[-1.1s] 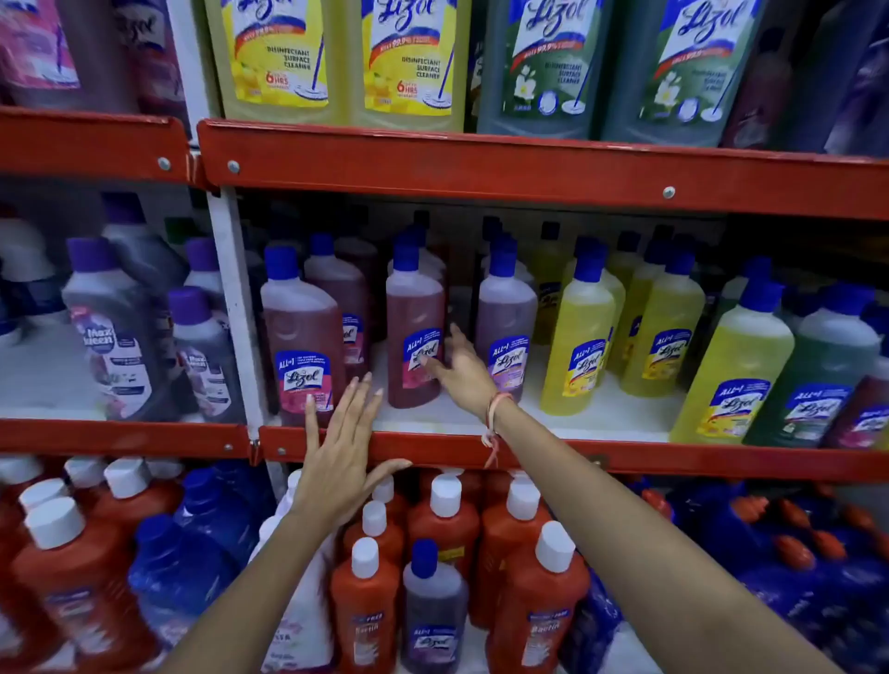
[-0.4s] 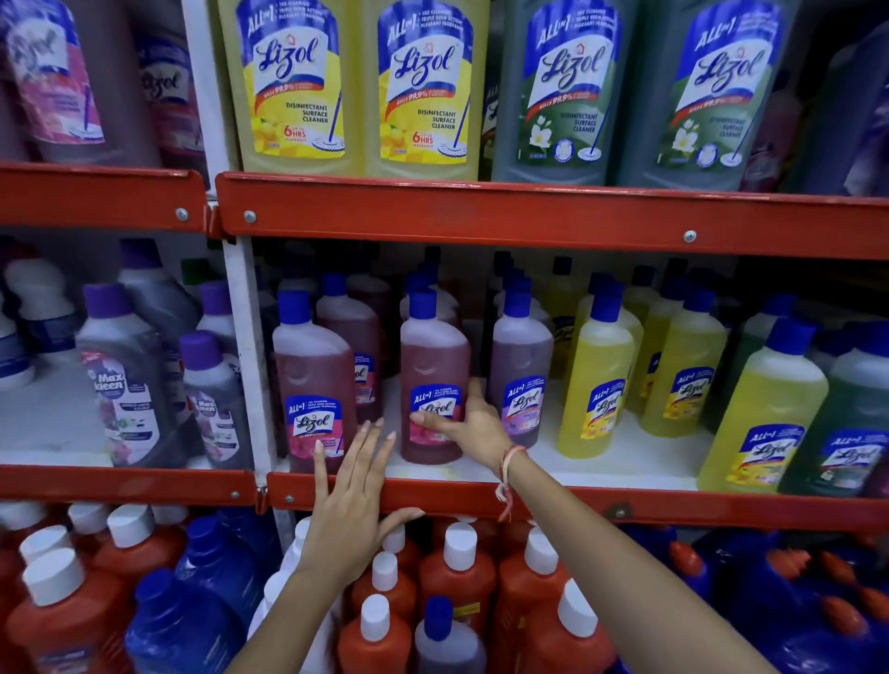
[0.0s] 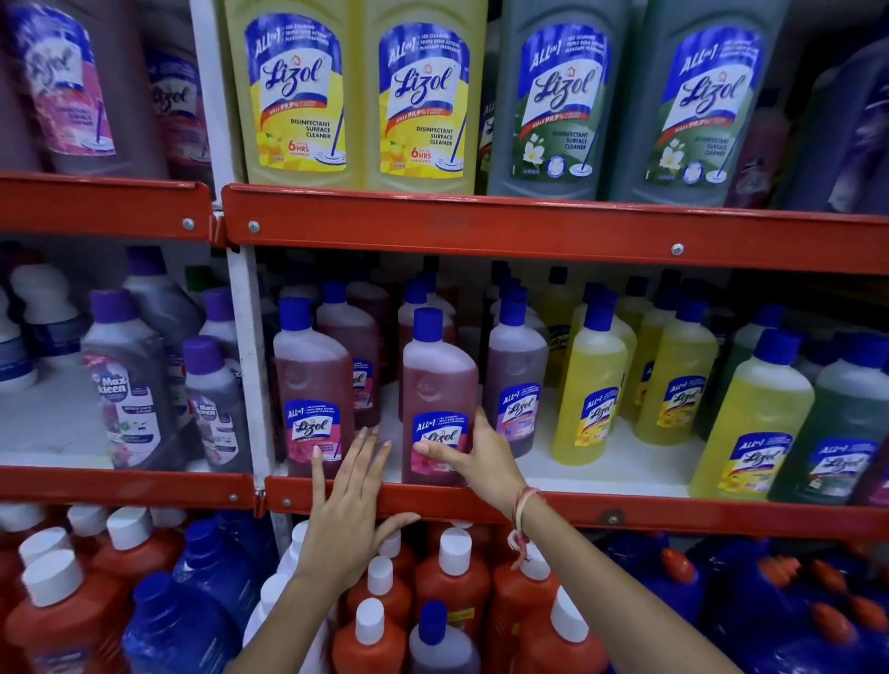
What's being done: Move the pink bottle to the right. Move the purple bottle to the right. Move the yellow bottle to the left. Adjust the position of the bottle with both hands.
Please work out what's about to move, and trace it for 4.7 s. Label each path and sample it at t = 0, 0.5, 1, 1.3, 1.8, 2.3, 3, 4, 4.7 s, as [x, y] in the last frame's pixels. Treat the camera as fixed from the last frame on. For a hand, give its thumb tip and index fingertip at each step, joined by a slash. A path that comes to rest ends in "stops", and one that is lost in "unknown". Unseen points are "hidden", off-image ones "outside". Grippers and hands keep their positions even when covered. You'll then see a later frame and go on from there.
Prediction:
purple Lizol bottle with blue cap: [515, 381] [515, 381] [511, 389] [524, 403] [534, 408] stops
yellow Lizol bottle with blue cap: [590, 388] [590, 388] [590, 388] [590, 388] [590, 388] [592, 388] [620, 413] [630, 415] [630, 415]
left hand: [416, 509]/[383, 446] [416, 508]/[382, 449] [415, 506]/[381, 443] [415, 506]/[380, 446] [415, 505]/[379, 449] [413, 503]/[377, 446] [414, 506]/[379, 454] [387, 444]/[397, 424] [374, 443]/[409, 435]
right hand: [419, 444]/[449, 416] [501, 416]/[544, 386] [490, 426]/[530, 393] [506, 443]/[535, 409] [533, 459]/[547, 419] [582, 414]/[598, 390] [606, 455]/[610, 438] [461, 432]/[474, 421] [444, 434]/[452, 422]

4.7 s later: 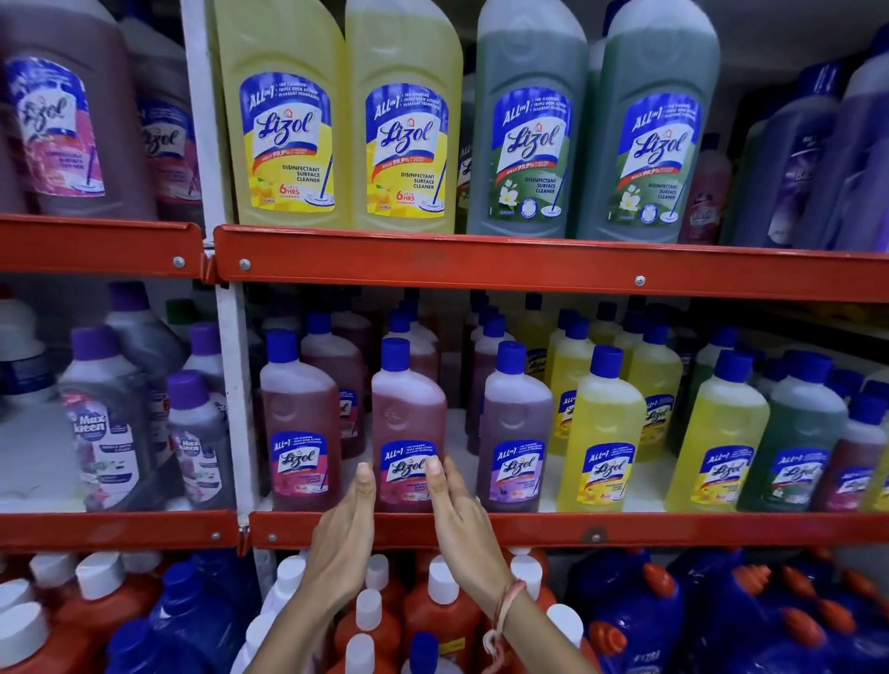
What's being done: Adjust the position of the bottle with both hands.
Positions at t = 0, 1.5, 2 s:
left hand: [360, 471]/[393, 462] [496, 471]/[480, 435] [550, 482]/[548, 464]
right hand: [427, 460]/[434, 448] [530, 470]/[550, 432] [641, 454]/[628, 442]

